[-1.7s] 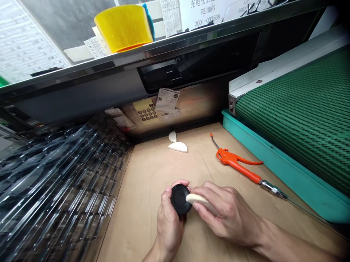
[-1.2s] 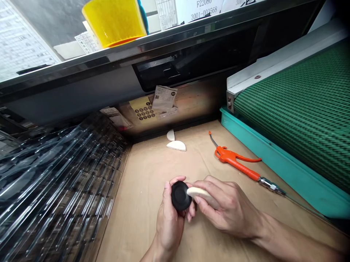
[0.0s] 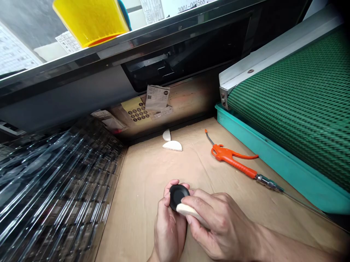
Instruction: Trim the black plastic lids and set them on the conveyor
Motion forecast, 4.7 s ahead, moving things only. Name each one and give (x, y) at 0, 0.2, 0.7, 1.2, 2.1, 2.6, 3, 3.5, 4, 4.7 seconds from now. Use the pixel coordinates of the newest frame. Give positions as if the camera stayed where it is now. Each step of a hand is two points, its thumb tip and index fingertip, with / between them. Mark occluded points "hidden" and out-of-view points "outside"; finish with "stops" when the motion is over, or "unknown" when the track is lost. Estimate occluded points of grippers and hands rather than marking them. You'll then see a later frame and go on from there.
black plastic lid: (178, 197) (173, 196) (180, 197) (176, 196) (169, 192) (174, 194) (175, 194) (175, 194) stops
white half-moon felt pad: (191, 213) (193, 209) (189, 207) (193, 202) (202, 190) (206, 185) (206, 185) (206, 185) hidden hidden
left hand: (168, 191)/(177, 183) (163, 190)/(173, 183) (172, 192)/(182, 185) (165, 189)/(174, 182) (158, 190)/(163, 181) (164, 194)/(168, 184) (165, 195)/(169, 184) (165, 196)/(168, 184) (166, 194)/(169, 184) (164, 188)/(170, 181)
right hand: (193, 218)/(179, 209) (195, 211)/(185, 207) (190, 211)/(176, 202) (195, 206)/(187, 201) (195, 203)/(189, 205) (192, 209)/(188, 211) (193, 206)/(192, 213) (191, 205)/(191, 212) (195, 197)/(195, 205) (194, 197)/(190, 200)

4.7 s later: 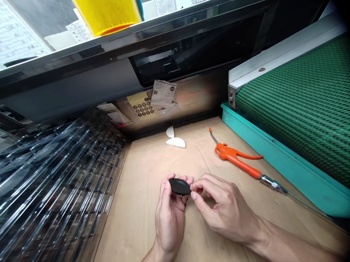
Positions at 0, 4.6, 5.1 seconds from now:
black plastic lid: (180, 186) (146, 178) (144, 178)
left hand: (168, 182)/(174, 176) (138, 171)/(143, 165) (136, 171)/(142, 165)

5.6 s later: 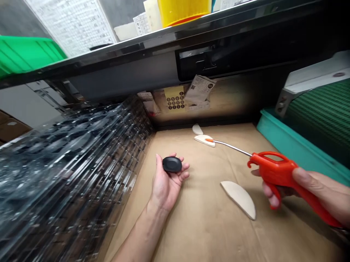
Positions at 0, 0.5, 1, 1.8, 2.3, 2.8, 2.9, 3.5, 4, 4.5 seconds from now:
black plastic lid: (172, 164) (173, 167) (175, 161) (180, 159) (182, 160) (185, 159) (186, 159) (206, 173) (210, 177) (210, 177)
white half-moon felt pad: (240, 198) (240, 198) (240, 198) (240, 198) (240, 198) (240, 198) (235, 194) (234, 186) (231, 186) (231, 189)
orange air blow gun: hidden (278, 178) (279, 158) (260, 164) (261, 164) (262, 167) stops
left hand: (159, 155)/(174, 155) (164, 157)/(177, 155) (164, 155)/(173, 154) (171, 157)/(179, 151) (174, 157)/(180, 151) (179, 159)/(178, 148) (181, 159)/(180, 149) (200, 170)/(201, 158) (204, 173)/(205, 163) (203, 173)/(205, 163)

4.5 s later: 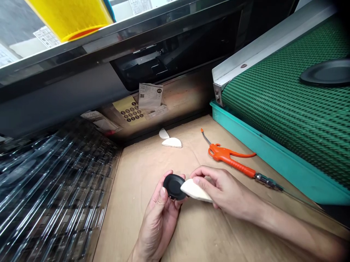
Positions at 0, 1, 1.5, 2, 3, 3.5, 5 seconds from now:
black plastic lid: (175, 186) (167, 182) (164, 180) (163, 181) (161, 180) (161, 181) (145, 188)
white half-moon felt pad: (197, 190) (201, 191) (201, 189) (201, 191) (201, 192) (201, 195) (201, 197)
left hand: (165, 186)/(170, 172) (157, 182)/(162, 169) (155, 180)/(164, 171) (154, 181)/(164, 173) (153, 182)/(159, 174) (155, 185)/(155, 174) (132, 202)/(137, 176)
right hand: (193, 179)/(191, 185) (198, 178)/(199, 186) (201, 178)/(201, 186) (201, 180)/(201, 187) (199, 181)/(200, 188) (200, 183)/(199, 189) (198, 184)/(202, 194)

